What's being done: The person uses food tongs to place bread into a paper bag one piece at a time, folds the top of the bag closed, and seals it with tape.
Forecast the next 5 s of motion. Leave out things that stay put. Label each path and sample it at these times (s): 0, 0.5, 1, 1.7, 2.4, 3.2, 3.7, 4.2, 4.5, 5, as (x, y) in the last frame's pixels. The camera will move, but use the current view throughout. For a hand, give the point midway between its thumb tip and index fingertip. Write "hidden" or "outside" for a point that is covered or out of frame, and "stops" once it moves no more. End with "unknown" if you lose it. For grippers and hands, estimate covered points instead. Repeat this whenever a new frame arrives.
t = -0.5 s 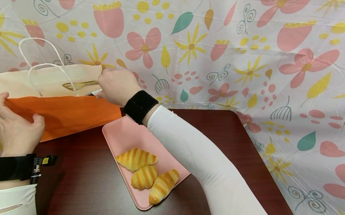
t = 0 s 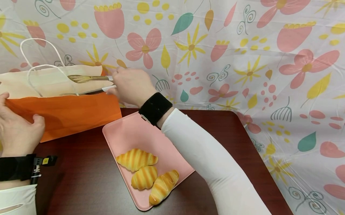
metal food tongs with white handles: (101, 84) (108, 78) (127, 77) (154, 95) (166, 132) (169, 152) (169, 150) stops
long striped croissant: (137, 159) (137, 159) (137, 159) (137, 159) (137, 159) (137, 159) (136, 156) (137, 149) stops
right hand: (118, 88) (131, 83) (150, 84) (174, 101) (182, 136) (185, 153) (185, 151) stops

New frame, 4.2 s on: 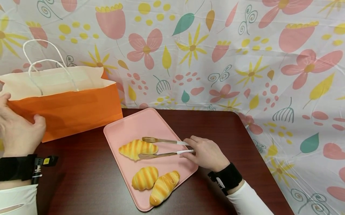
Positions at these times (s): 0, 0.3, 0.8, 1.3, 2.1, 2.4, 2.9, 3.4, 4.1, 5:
metal food tongs with white handles: (171, 148) (172, 149) (171, 149) (170, 148) (170, 145) (171, 142) (172, 132) (173, 117) (160, 91) (113, 73)
long striped croissant: (138, 149) (138, 149) (138, 149) (137, 148) (137, 144) (136, 138) (135, 124) (134, 106) (115, 78) (75, 70)
right hand: (187, 150) (188, 150) (187, 150) (186, 149) (187, 147) (188, 144) (190, 136) (191, 123) (180, 98) (137, 81)

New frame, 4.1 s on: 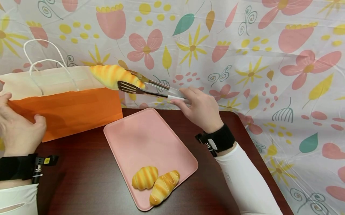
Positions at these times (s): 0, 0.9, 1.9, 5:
metal food tongs with white handles: (161, 91) (113, 73) (105, 78) (88, 94)
long striped croissant: (116, 78) (76, 70) (79, 80) hidden
right hand: (180, 98) (138, 81) (124, 84) (104, 98)

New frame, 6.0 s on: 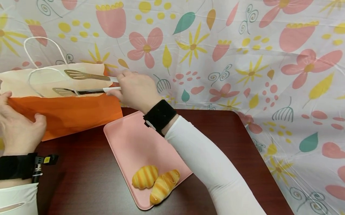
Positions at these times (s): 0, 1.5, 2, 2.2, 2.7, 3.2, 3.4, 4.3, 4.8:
metal food tongs with white handles: (101, 84) (157, 102) (169, 126) (172, 137) (174, 157) (174, 163) (173, 161) (174, 150) (174, 150)
small round striped croissant: (145, 177) (145, 177) (145, 177) (145, 177) (145, 177) (145, 177) (145, 175) (147, 156) (146, 156)
right hand: (118, 88) (175, 107) (186, 129) (188, 139) (190, 157) (190, 160) (189, 158) (191, 149) (190, 150)

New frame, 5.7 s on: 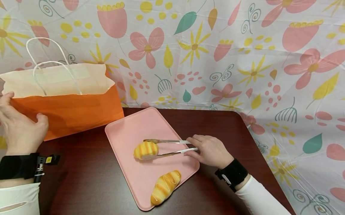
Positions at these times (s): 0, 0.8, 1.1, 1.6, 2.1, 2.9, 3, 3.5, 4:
metal food tongs with white handles: (175, 148) (175, 136) (174, 128) (173, 111) (160, 87) (116, 79) (112, 81) (103, 87) (98, 87)
small round striped croissant: (146, 150) (144, 135) (144, 123) (140, 101) (122, 73) (82, 72) (79, 75) (73, 85) (74, 89)
right hand: (191, 148) (192, 138) (192, 132) (191, 116) (178, 95) (135, 84) (131, 86) (121, 92) (114, 91)

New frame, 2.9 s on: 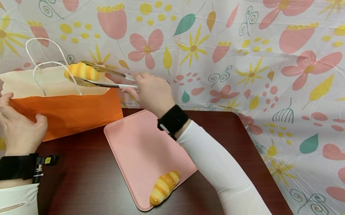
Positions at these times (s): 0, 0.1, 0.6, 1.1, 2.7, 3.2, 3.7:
metal food tongs with white handles: (116, 79) (111, 82) (102, 87) (98, 87) (97, 92) (98, 89) (105, 85)
small round striped croissant: (82, 73) (79, 76) (73, 85) (74, 89) (82, 94) stops
right hand: (135, 85) (131, 87) (120, 93) (113, 92) (111, 97) (113, 94) (121, 89)

